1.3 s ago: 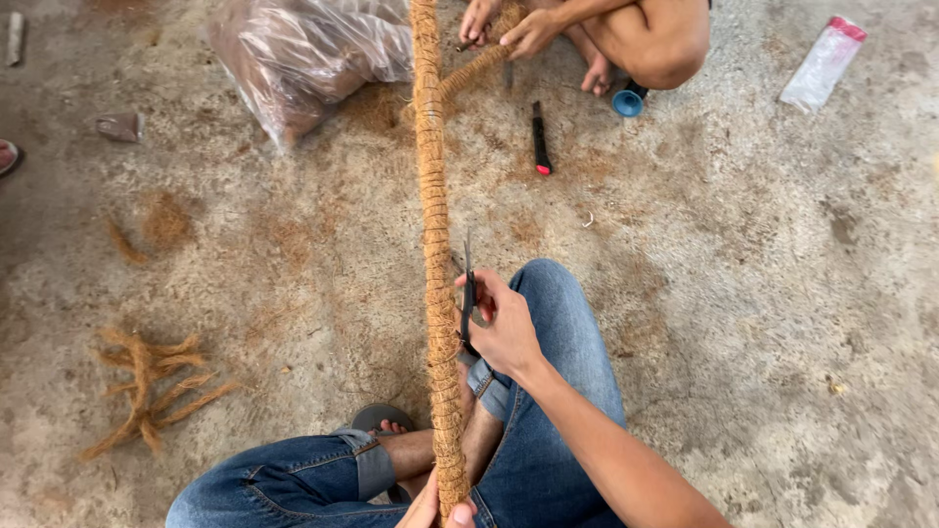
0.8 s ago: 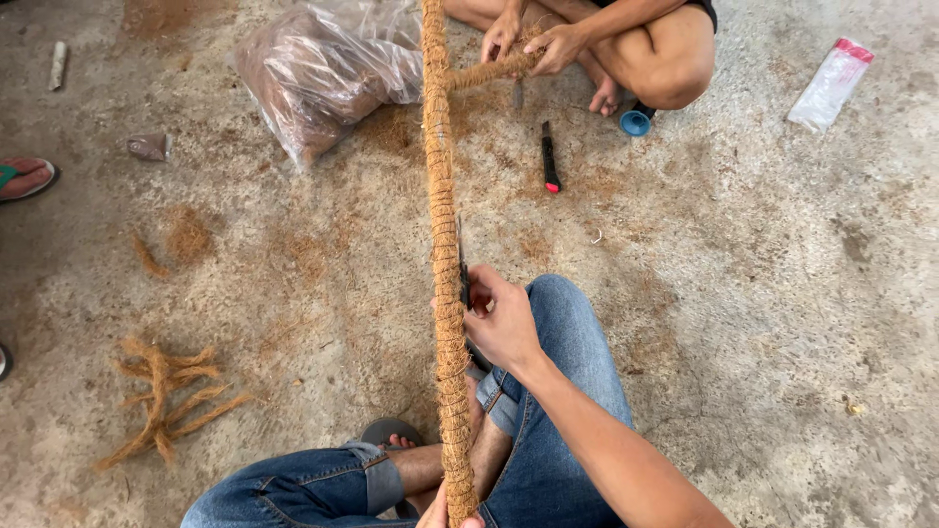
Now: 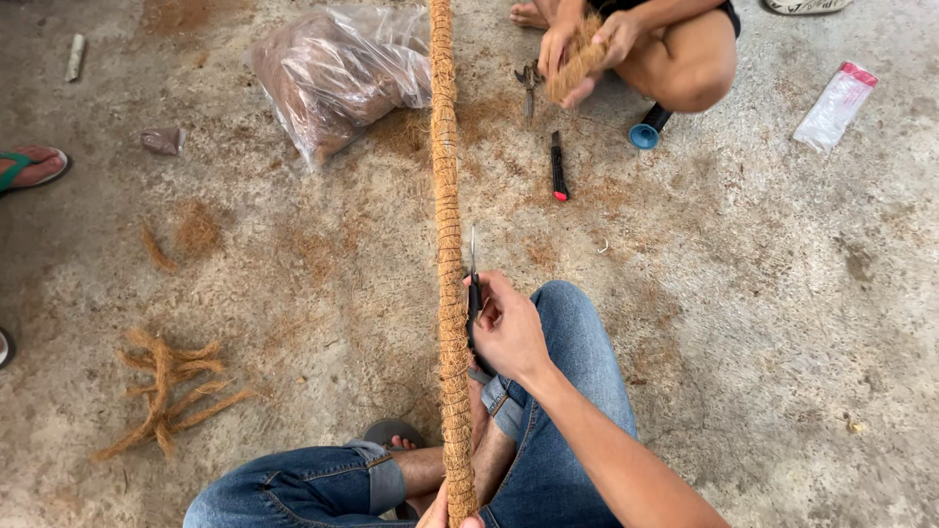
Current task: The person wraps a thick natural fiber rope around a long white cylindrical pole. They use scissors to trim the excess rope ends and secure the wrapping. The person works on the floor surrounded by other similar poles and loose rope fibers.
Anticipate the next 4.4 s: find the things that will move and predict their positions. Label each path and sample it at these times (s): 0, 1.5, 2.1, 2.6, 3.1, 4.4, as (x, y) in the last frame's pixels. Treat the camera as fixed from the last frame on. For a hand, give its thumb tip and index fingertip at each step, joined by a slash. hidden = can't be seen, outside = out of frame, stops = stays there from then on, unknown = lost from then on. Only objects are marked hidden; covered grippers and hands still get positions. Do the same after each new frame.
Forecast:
long coir-wrapped pole: (450, 257) (451, 262) (464, 265) (470, 264) (481, 264) (464, 272)
black-handled scissors: (474, 287) (473, 274) (479, 234) (493, 248) (505, 227) (500, 235)
left hand: (471, 508)/(456, 463) (464, 514)/(463, 474) (463, 517)/(464, 476) outside/(468, 486) (469, 524)/(471, 488) (475, 501)/(444, 468)
right hand: (466, 315)/(468, 286) (459, 292)/(464, 271) (458, 260)/(466, 243) (479, 264)/(484, 248) (493, 249)/(495, 234) (499, 258)/(513, 234)

